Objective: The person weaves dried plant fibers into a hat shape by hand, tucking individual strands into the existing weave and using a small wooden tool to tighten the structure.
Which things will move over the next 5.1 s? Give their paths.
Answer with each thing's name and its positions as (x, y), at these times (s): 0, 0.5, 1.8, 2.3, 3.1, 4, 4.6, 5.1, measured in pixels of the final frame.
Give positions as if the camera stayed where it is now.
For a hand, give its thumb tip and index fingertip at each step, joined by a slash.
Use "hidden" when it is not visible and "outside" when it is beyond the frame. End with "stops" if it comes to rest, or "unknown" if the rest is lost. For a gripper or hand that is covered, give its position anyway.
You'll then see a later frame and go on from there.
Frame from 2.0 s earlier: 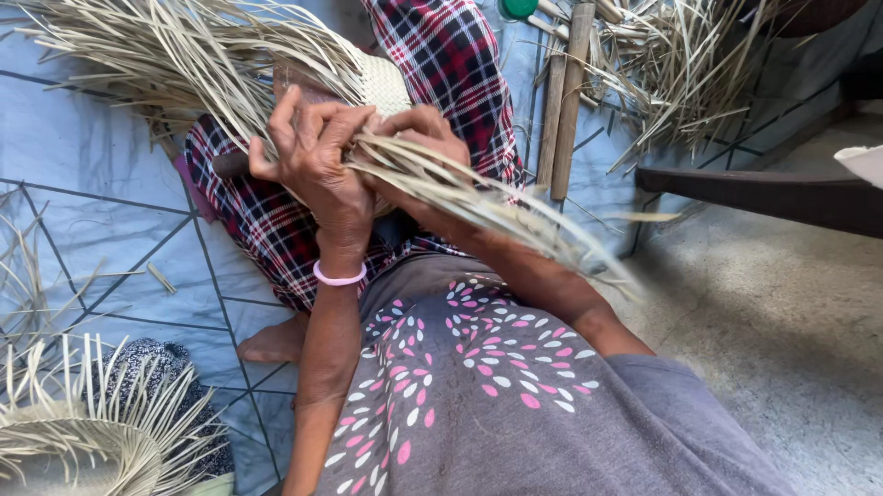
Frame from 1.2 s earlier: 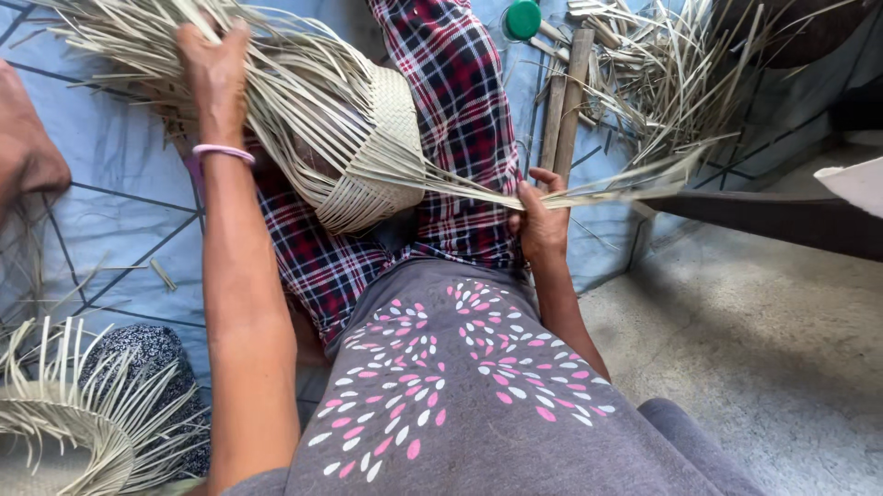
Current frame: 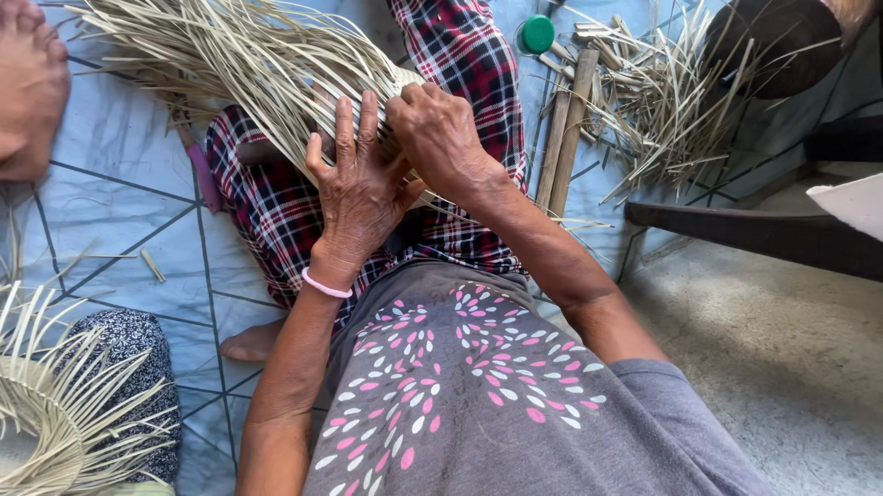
partly woven straw hat on a wooden mold: (373, 131) (376, 130) (357, 132) (363, 157) (359, 151) (373, 144) (376, 152) (378, 158)
left hand: (433, 175)/(414, 123) (398, 159)/(394, 137) (401, 149)/(383, 141) (336, 171)/(327, 189) (315, 201)/(316, 216) (319, 198)/(325, 211) (116, 211)/(105, 211) (254, 274)/(253, 272)
right hand: (398, 121)/(405, 118) (408, 109)/(407, 114) (358, 163)/(357, 163) (290, 376)/(245, 362) (356, 184)/(352, 175) (314, 197)/(330, 196) (333, 197)/(337, 202) (326, 207)/(340, 208)

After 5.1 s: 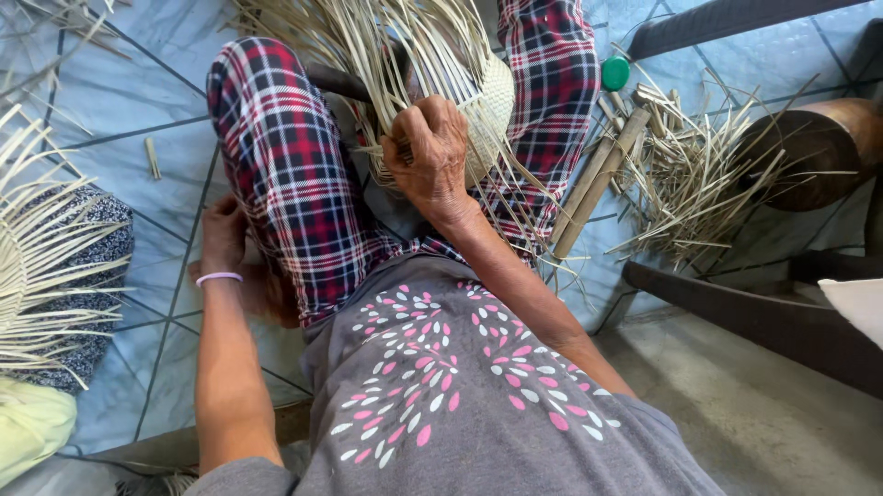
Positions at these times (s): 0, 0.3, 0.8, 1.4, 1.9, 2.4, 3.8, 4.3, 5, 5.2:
partly woven straw hat on a wooden mold: (453, 107) (459, 100) (454, 88) (445, 96) (447, 101) (456, 98) (454, 95) (445, 87) stops
left hand: (254, 199)/(252, 198) (257, 171)/(253, 160) (262, 114)/(275, 107) (359, 64)/(374, 56) (421, 28)/(365, 61) (468, 29)/(444, 68) (786, 203)/(788, 172) (447, 104)/(465, 80) (420, 107)/(418, 69) (423, 108)/(417, 69)
right hand: (383, 137)/(401, 139) (392, 129)/(406, 136) (381, 122)/(392, 131) (468, 134)/(497, 119) (456, 199)/(496, 157) (472, 179)/(496, 159) (522, 135)/(530, 107) (449, 111)/(441, 87) (442, 130)/(438, 117) (449, 123)/(440, 119)

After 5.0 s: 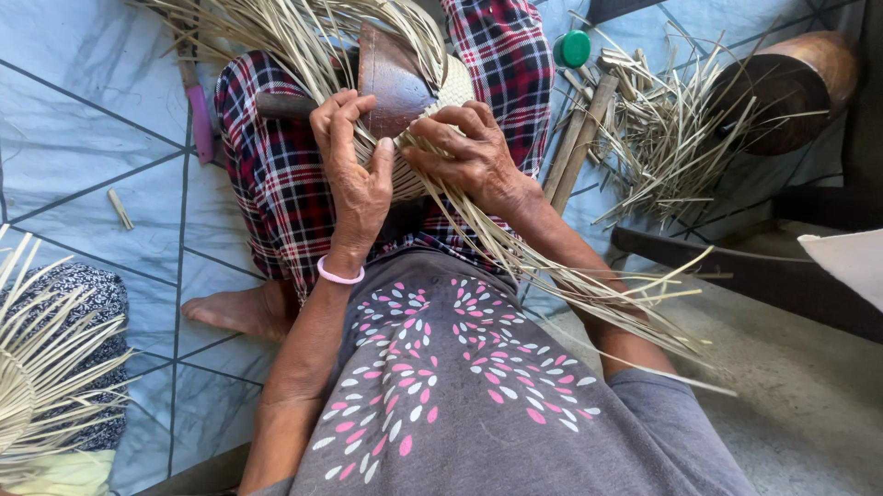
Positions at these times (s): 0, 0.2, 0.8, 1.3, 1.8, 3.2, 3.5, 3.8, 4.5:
partly woven straw hat on a wooden mold: (407, 117) (409, 116) (412, 111) (408, 108) (407, 102) (432, 92) (426, 98) (436, 95) (421, 100)
left hand: (383, 140)/(375, 105) (387, 140)/(373, 104) (388, 135)/(366, 93) (410, 124)/(365, 79) (429, 122)/(373, 72) (442, 99)/(391, 43) (434, 115)/(408, 38) (460, 99)/(407, 35) (431, 121)/(421, 40)
right hand: (410, 160)/(403, 149) (416, 154)/(406, 151) (410, 146)/(410, 140) (396, 117)/(408, 107) (411, 92)/(413, 84) (461, 125)/(455, 113) (433, 81)/(431, 86) (458, 133)/(452, 113) (442, 84)/(451, 89)

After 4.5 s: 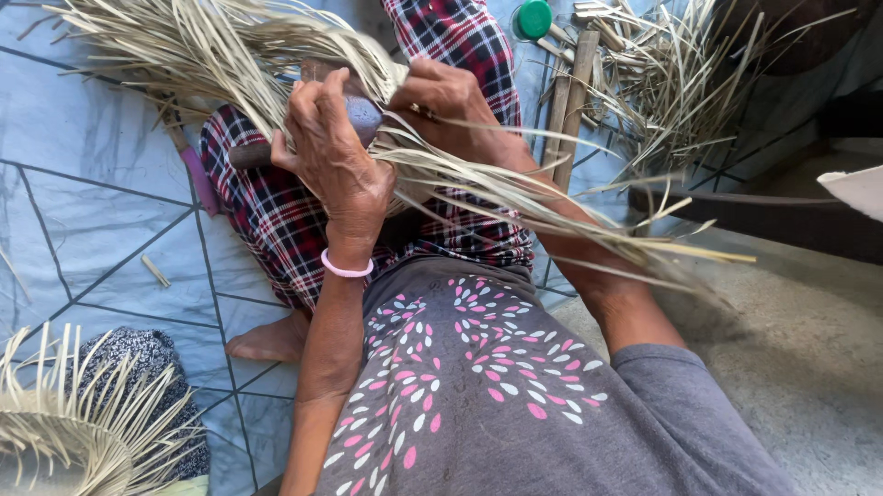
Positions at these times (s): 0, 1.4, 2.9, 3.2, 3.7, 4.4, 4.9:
partly woven straw hat on a wooden mold: (366, 130) (371, 146) (365, 137) (365, 133) (358, 132) (362, 153) (352, 155)
left hand: (378, 149)/(344, 76) (125, 25)/(149, 52) (420, 175)/(413, 118) (418, 172)/(406, 131) (418, 175)/(392, 151) (326, 192)/(335, 199) (294, 223)/(317, 234)
right hand: (386, 106)/(396, 109) (563, 218)/(556, 264) (402, 123)/(384, 120) (381, 108)/(386, 102) (392, 101)/(389, 109) (202, 399)/(193, 409) (368, 134)/(362, 127)

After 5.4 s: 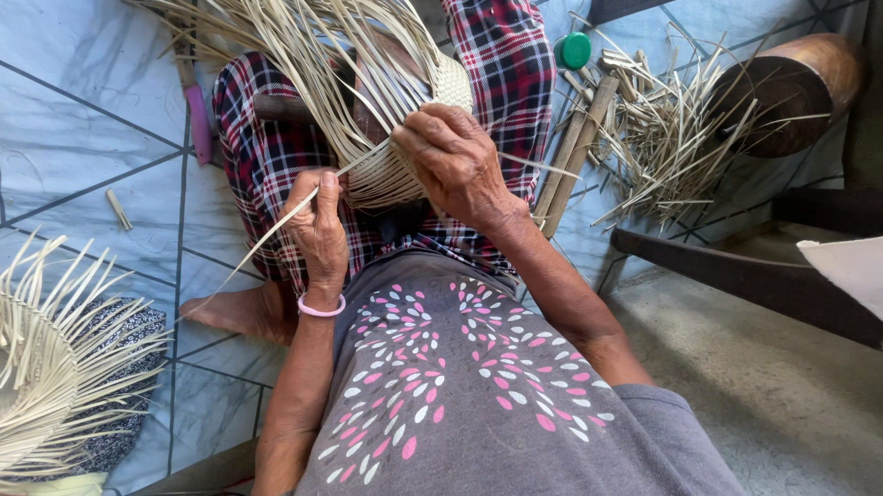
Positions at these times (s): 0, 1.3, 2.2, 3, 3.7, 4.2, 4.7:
partly woven straw hat on a wooden mold: (404, 127) (415, 122) (427, 148) (419, 146) (416, 135) stops
left hand: (320, 172)/(337, 196) (332, 173)/(332, 185) (221, 261)/(221, 263) (238, 226)/(236, 229) (228, 195)/(237, 202) (382, 145)/(366, 148) (377, 147)/(370, 148)
right hand: (401, 144)/(391, 137) (353, 175)/(374, 152) (362, 188)/(379, 163) (357, 182)/(373, 159) (365, 181)/(389, 140) (448, 234)/(471, 203) outside/(529, 0)

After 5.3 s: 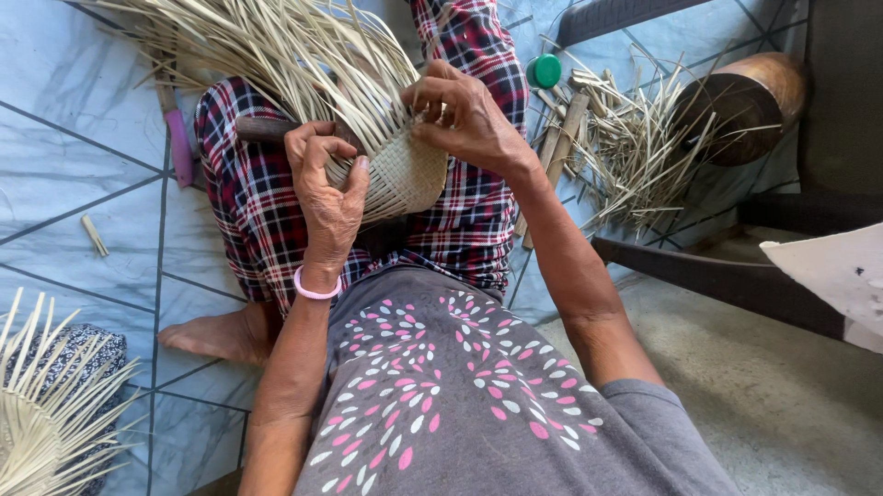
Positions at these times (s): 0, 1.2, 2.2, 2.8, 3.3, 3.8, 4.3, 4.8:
left hand: (359, 160)/(349, 157) (354, 95)/(328, 61) (335, 59)/(304, 98) (410, 98)/(396, 102) (602, 376)/(610, 298) (357, 168)/(353, 140) (370, 151)/(355, 134) (374, 154)/(344, 120)
right hand: (410, 120)/(408, 110) (418, 144)/(419, 102) (428, 145)/(426, 108) (424, 146)/(425, 110) (391, 163)/(371, 121) (386, 183)/(367, 162) (364, 166)/(360, 146) (396, 185)/(390, 174)

